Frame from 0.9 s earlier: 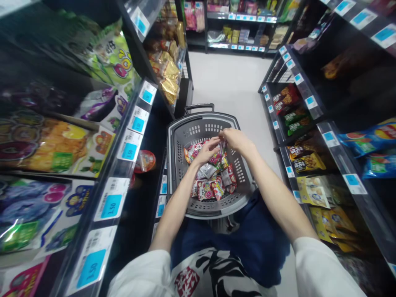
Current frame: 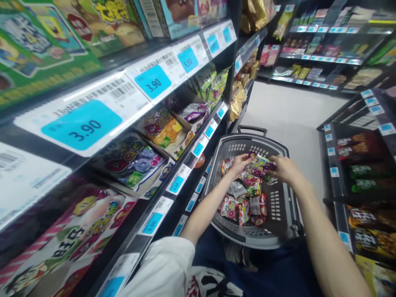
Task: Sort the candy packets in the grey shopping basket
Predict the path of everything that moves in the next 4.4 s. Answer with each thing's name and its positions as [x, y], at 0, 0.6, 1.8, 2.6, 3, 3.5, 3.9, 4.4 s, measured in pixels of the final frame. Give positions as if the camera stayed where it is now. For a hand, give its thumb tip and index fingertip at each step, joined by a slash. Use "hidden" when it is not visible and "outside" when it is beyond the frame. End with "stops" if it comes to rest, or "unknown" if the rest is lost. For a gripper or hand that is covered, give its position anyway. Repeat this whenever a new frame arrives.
purple grape candy packet: [260, 166] [257, 165] [255, 162] [258, 152] [262, 154] [262, 154] [262, 155] [255, 150]
left hand: [256, 159]/[255, 158] [254, 153]/[252, 150] [205, 102]/[201, 103] [254, 170]/[250, 165] [256, 171]/[252, 164] [255, 171]/[251, 165] [257, 174]/[252, 164] [255, 168]/[250, 165]
right hand: [266, 170]/[267, 162] [261, 159]/[262, 159] [259, 158]/[260, 157] [268, 142]/[267, 144] [271, 142]/[272, 143] [275, 141]/[272, 143] [272, 139]/[270, 143] [246, 159]/[267, 142]

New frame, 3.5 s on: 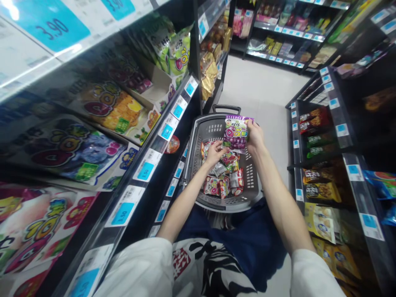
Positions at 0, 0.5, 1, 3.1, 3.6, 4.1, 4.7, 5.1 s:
purple grape candy packet: [236, 132] [236, 133] [228, 129] hidden [146, 82] [140, 80] stops
left hand: [230, 149]/[227, 144] [232, 151]/[228, 143] [229, 146]/[225, 144] [228, 166]/[233, 162] [222, 174]/[221, 171] [214, 177]/[212, 171] [213, 176]/[211, 172] [230, 161]/[230, 164]
right hand: [247, 118]/[244, 120] [244, 116]/[242, 120] [220, 138]/[240, 120] [157, 91]/[150, 87] [156, 79]/[150, 78] unknown

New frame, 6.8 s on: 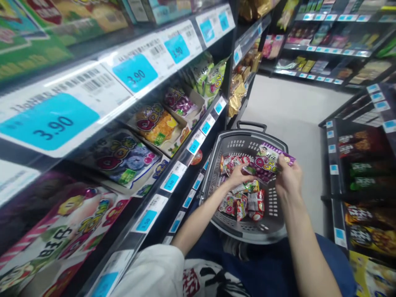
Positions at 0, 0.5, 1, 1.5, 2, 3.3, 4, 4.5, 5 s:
purple grape candy packet: [269, 163] [268, 164] [266, 161] [267, 162] [266, 159] hidden [181, 101] [185, 103] [185, 103]
left hand: [259, 180]/[255, 171] [259, 182]/[255, 172] [258, 177]/[253, 164] [255, 175]/[256, 164] [244, 196]/[248, 192] [242, 193]/[243, 188] [243, 194]/[241, 190] [241, 196]/[240, 191] [236, 202]/[236, 198]
right hand: [278, 152]/[281, 155] [280, 149]/[282, 154] [274, 151]/[282, 150] [263, 158]/[283, 146] [259, 158]/[275, 144] [173, 98]/[181, 83] [193, 116]/[188, 114] [239, 156]/[230, 153] [254, 176]/[247, 165]

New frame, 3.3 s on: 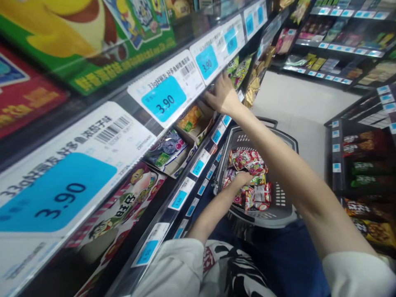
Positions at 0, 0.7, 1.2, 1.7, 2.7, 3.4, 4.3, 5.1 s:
red QQ candy packet: hidden hidden hidden hidden [265, 176] [273, 155] [283, 157] [283, 159]
left hand: [250, 184]/[251, 180] [251, 186]/[249, 182] [249, 188]/[248, 184] [243, 194]/[243, 190] [267, 171]/[271, 168] [272, 166]/[269, 154] [277, 175]/[272, 164] [274, 177]/[272, 166]
right hand: [199, 89]/[206, 74] [215, 107]/[211, 105] [259, 148]/[249, 145] [266, 168]/[259, 159] [271, 183]/[265, 162] unknown

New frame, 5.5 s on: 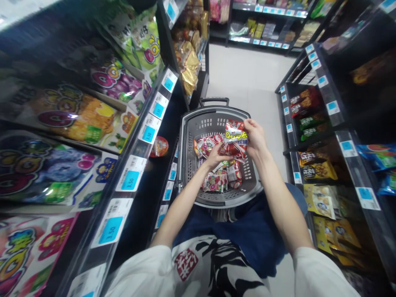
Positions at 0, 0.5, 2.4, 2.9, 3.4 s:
red QQ candy packet: [236, 139] [231, 137] hidden [244, 125] [252, 126]
left hand: [233, 159]/[232, 145] [230, 156]/[228, 149] [227, 146]/[224, 152] [222, 150]/[222, 145] [218, 147]/[219, 142]
right hand: [242, 119]/[246, 123] [232, 123]/[236, 122] unknown

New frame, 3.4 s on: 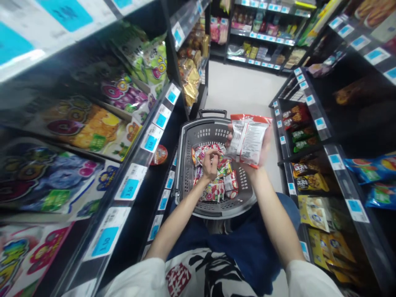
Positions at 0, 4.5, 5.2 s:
left hand: [216, 156]/[217, 152] [205, 193]/[208, 189] [189, 174]/[196, 173]
right hand: [257, 127]/[230, 124] [196, 208]/[191, 205] [186, 202]/[183, 192]

